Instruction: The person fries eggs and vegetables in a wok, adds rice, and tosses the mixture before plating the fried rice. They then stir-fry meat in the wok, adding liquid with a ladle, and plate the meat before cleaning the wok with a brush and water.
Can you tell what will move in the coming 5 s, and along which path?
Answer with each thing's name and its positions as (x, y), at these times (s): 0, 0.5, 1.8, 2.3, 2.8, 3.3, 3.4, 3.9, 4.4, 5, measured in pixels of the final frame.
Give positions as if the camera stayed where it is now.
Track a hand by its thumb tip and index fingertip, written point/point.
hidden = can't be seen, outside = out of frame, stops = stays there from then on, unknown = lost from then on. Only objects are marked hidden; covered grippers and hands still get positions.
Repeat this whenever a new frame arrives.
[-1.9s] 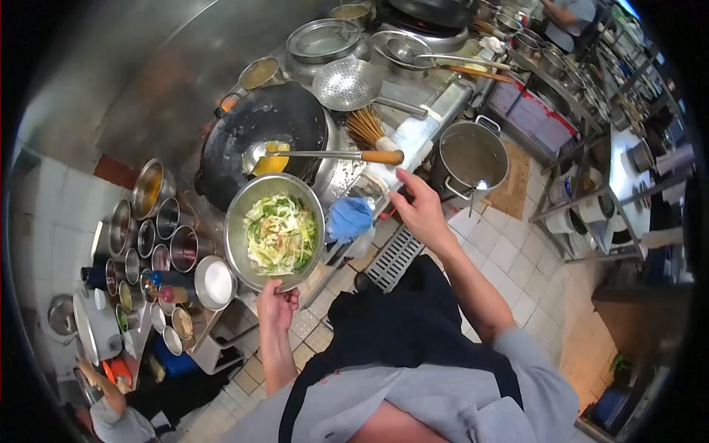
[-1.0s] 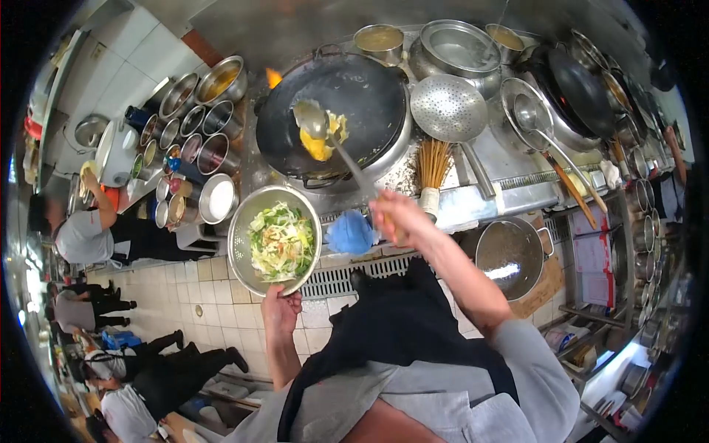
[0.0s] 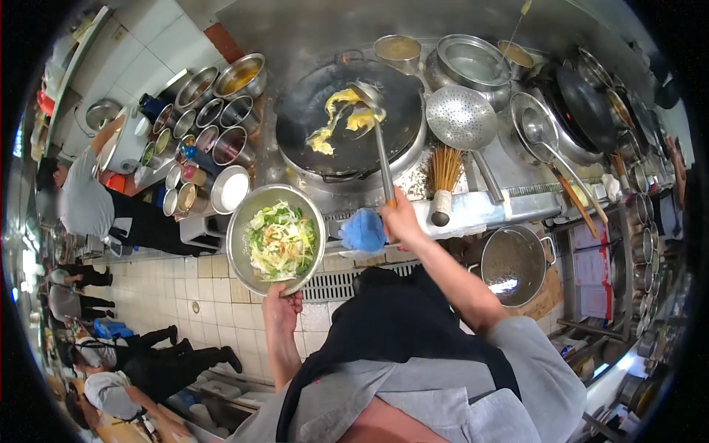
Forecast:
steel mixing bowl: (276, 239) (281, 241) (277, 179) (317, 99) (346, 92) (241, 306) (248, 344) outside outside hidden
long steel ladle with wooden grip: (382, 155) (380, 175) (372, 171) (409, 163) (425, 145) (397, 132) (393, 166) (366, 174) (374, 161) (377, 174)
yellow scrambled egg: (343, 116) (357, 122) (355, 108) (365, 115) hidden hidden hidden hidden hidden hidden
rice and chopped vegetable mixture: (280, 240) (285, 239) (275, 187) (305, 103) (354, 127) (354, 127) (354, 127) (354, 127) (354, 127) (345, 137)
left hand: (282, 283)/(291, 282) (282, 284)/(294, 285) (270, 222)/(278, 224) (292, 121)/(287, 126) (316, 123)/(301, 105) (261, 340)/(265, 337) (268, 372)/(276, 366) outside outside (318, 304)/(308, 297)
right hand: (381, 209)/(387, 188) (373, 238)/(376, 223) (377, 227)/(379, 205) (422, 244)/(430, 217) (451, 228)/(449, 200) (440, 196)/(439, 168) (428, 201)/(425, 180) (404, 199)/(400, 177) (404, 175)/(402, 166) (399, 206)/(397, 194)

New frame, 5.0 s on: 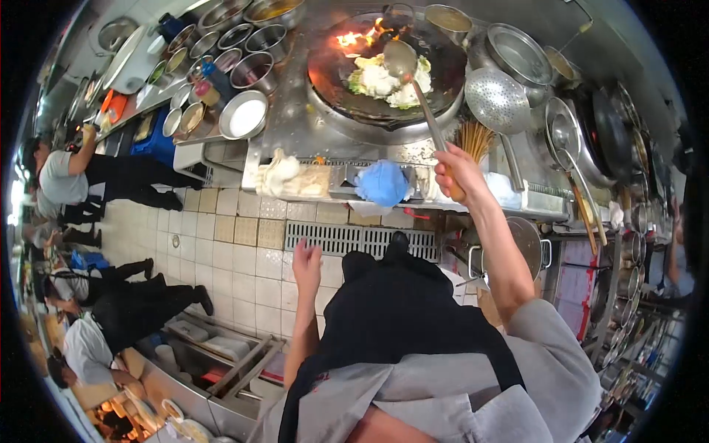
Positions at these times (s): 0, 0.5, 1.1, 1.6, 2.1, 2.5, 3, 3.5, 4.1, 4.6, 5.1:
long steel ladle with wooden grip: (429, 116) (429, 97) (398, 74) (412, 118) (421, 112) (429, 120) (426, 72) (418, 30) outside (426, 12) (429, 9)
black wok: (385, 69) (385, 69) (385, 69) (384, 74) (383, 106) (388, 76) (387, 63) (384, 68) (374, 81) (379, 64) (391, 71)
crumpled white cloth: (281, 171) (284, 169) (322, 160) (368, 134) (352, 191) (366, 145) (364, 126) (370, 141) (351, 188) (362, 146) (366, 165)
rice and chopped vegetable mixture: (389, 80) (396, 68) (384, 66) (378, 66) (390, 58) (391, 72) (386, 71) (383, 79) (368, 63) (384, 85) (388, 63)
left hand: (318, 249)/(307, 240) (288, 188)/(277, 157) (319, 143)/(325, 146) (366, 120)/(369, 121) (355, 181)/(354, 172) (366, 134)/(369, 134) (367, 113)/(369, 112) (369, 131)/(372, 130) (361, 172)/(365, 168) (362, 131)/(368, 133) (369, 153)/(372, 154)
right hand: (438, 157)/(435, 146) (448, 150)/(443, 132) (401, 115)/(405, 101) (439, 215)/(450, 178) (448, 190)/(456, 153) (460, 188)/(463, 160) (455, 145)/(441, 126) (464, 8)/(466, 24) unknown

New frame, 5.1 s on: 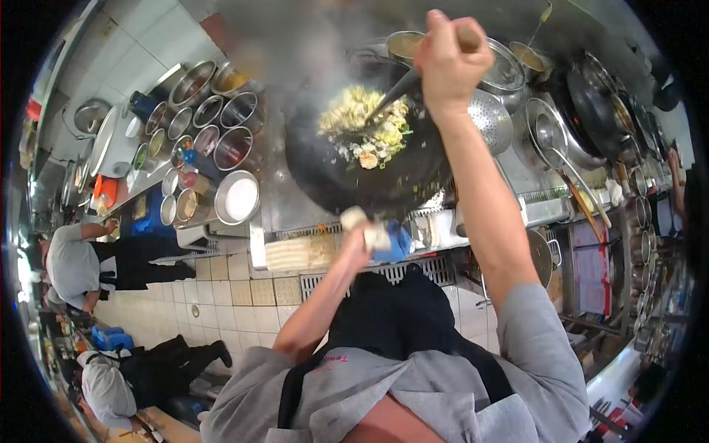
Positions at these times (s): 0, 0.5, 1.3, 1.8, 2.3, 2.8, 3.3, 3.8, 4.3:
long steel ladle with wooden grip: (401, 89) (409, 80) (404, 71) (367, 103) (398, 124) (366, 101) (375, 137) (400, 116) (360, 109)
black wok: (371, 138) (369, 164) (369, 157) (357, 118) (368, 123) stops
crumpled white cloth: (367, 228) (367, 264) (365, 259) (347, 189) (310, 247) stops
rice and chopped vegetable mixture: (366, 126) (361, 124) (359, 131) (351, 134) (343, 143) (338, 152) (348, 156) (347, 147) (362, 140)
left hand: (368, 220)/(370, 219) (370, 251)/(368, 246) (369, 248)/(366, 238) (347, 177)/(348, 180) (309, 238)/(305, 236) (303, 240)/(303, 236) stops
right hand: (441, 6)/(441, 34) outside/(483, 17) outside (373, 37)/(384, 60) (425, 55)/(433, 83) (366, 10)/(379, 35) (381, 74)/(402, 102) (425, 32)/(438, 62) (365, 45)/(381, 64)

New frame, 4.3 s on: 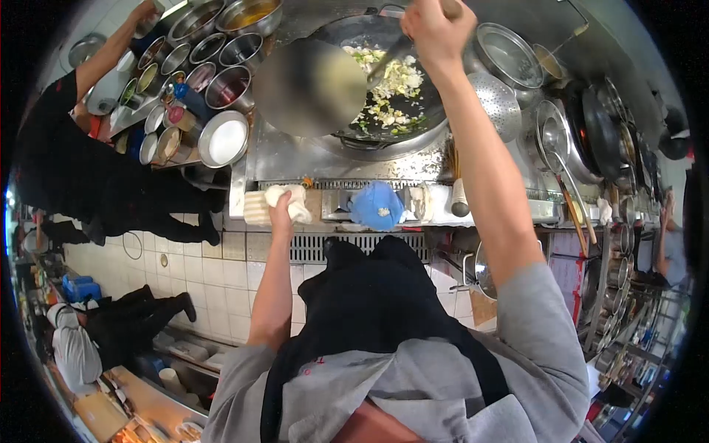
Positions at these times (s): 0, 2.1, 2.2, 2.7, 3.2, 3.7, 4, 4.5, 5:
long steel ladle with wooden grip: (393, 53) (472, 65) (471, 67) (414, 21) (372, 16) (377, 2) (374, 9) (413, 46) (435, 71)
crumpled white cloth: (288, 203) (310, 189) (308, 189) (301, 190) (296, 197) (294, 197) (293, 211) (351, 172) (352, 163)
rice and chopped vegetable mixture: (388, 86) (450, 75) (437, 71) (391, 58) (364, 52) (375, 65) (356, 61) (381, 80) (386, 80)
left hand: (287, 193)/(287, 189) (314, 193)/(299, 178) (312, 195)/(298, 178) (309, 204)/(292, 178) (302, 210)/(286, 186) (298, 209)/(284, 185) (295, 210)/(289, 194) (345, 155)/(354, 162) (329, 140)/(360, 148)
right hand: outside/(428, 13) outside outside/(502, 5) outside outside outside outside outside (493, 34)/(491, 55)

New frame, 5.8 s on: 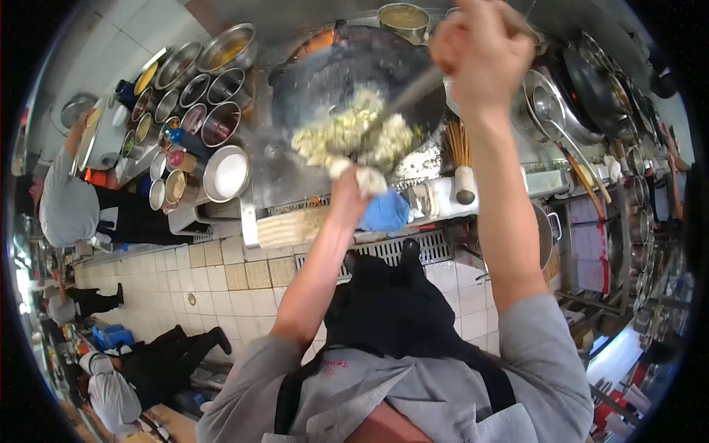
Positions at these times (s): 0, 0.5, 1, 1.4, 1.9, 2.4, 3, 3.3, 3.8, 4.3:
long steel ladle with wooden grip: (410, 94) (394, 67) (428, 50) (433, 45) (433, 86) (416, 89) (460, 40) (460, 37) (451, 48) (435, 123)
black wok: (357, 102) (359, 111) (364, 137) (367, 140) (367, 128) (358, 97) (370, 129) (372, 128) (373, 121) (354, 89)
crumpled white cloth: (362, 177) (363, 198) (367, 239) (364, 244) (359, 207) (362, 176) (376, 218) (386, 226) (376, 211) (351, 159)
rice and chopped vegetable mixture: (352, 135) (359, 99) (364, 92) (364, 93) (362, 100) (364, 102) (383, 87) (386, 77) (367, 84) (338, 85)
left hand: (370, 191)/(366, 180) (363, 197)/(362, 193) (364, 218)/(364, 213) (365, 221)/(366, 216) (358, 191)/(362, 189) (359, 176)/(361, 174) (378, 199)/(381, 192) (387, 202)/(388, 199) (374, 190)/(375, 187) (352, 150)/(351, 149)
right hand: outside/(466, 34) (449, 6)/(450, 35) (508, 5)/(506, 43) (497, 1)/(497, 32) (476, 47)/(478, 71) (443, 63)/(457, 89) outside/(500, 19) outside/(494, 20) (540, 17)/(521, 31) (511, 165)/(509, 174)

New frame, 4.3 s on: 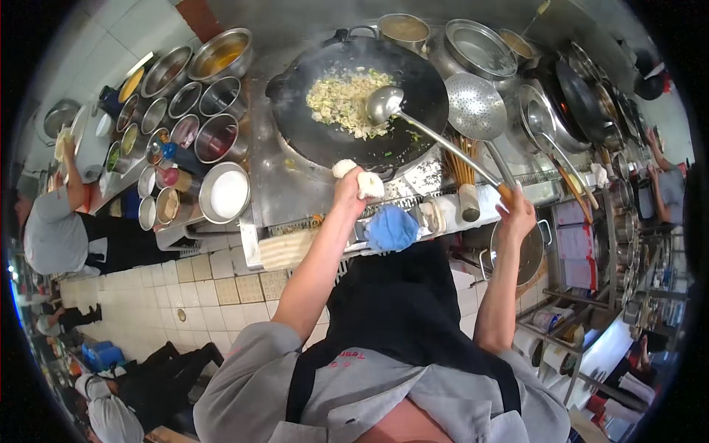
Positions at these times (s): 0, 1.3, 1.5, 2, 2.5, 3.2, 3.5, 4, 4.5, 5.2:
long steel ladle with wooden grip: (445, 144) (384, 145) (404, 166) (366, 143) (433, 195) (460, 223) (436, 155) (445, 129) (411, 145) (406, 114)
black wok: (359, 104) (356, 105) (356, 107) (356, 104) (362, 142) (382, 148) (378, 141) (362, 104) stops
crumpled white cloth: (361, 179) (360, 178) (361, 178) (360, 176) (373, 227) (382, 233) (386, 244) (356, 185) (399, 219) (400, 224)
rice and chopped vegetable mixture: (350, 103) (348, 94) (343, 97) (343, 102) (343, 129) (388, 148) (376, 102) (363, 102) (358, 112) (369, 109)
left hand: (362, 170)/(361, 169) (360, 169)/(359, 168) (360, 169)/(359, 168) (358, 166)/(360, 167) (370, 203)/(369, 198) (381, 209)/(382, 204) (385, 228)/(381, 220) (357, 171)/(360, 173) (405, 239)/(390, 206) (364, 288)/(345, 274)
right hand: (517, 187)/(513, 194) (415, 196)/(412, 166) (434, 219)/(434, 185) (387, 174)/(383, 167) (485, 258)/(478, 220) (515, 273)/(503, 235) (473, 215)/(469, 180) (455, 184)/(459, 155) (433, 177)/(424, 161) (423, 144)/(414, 129)

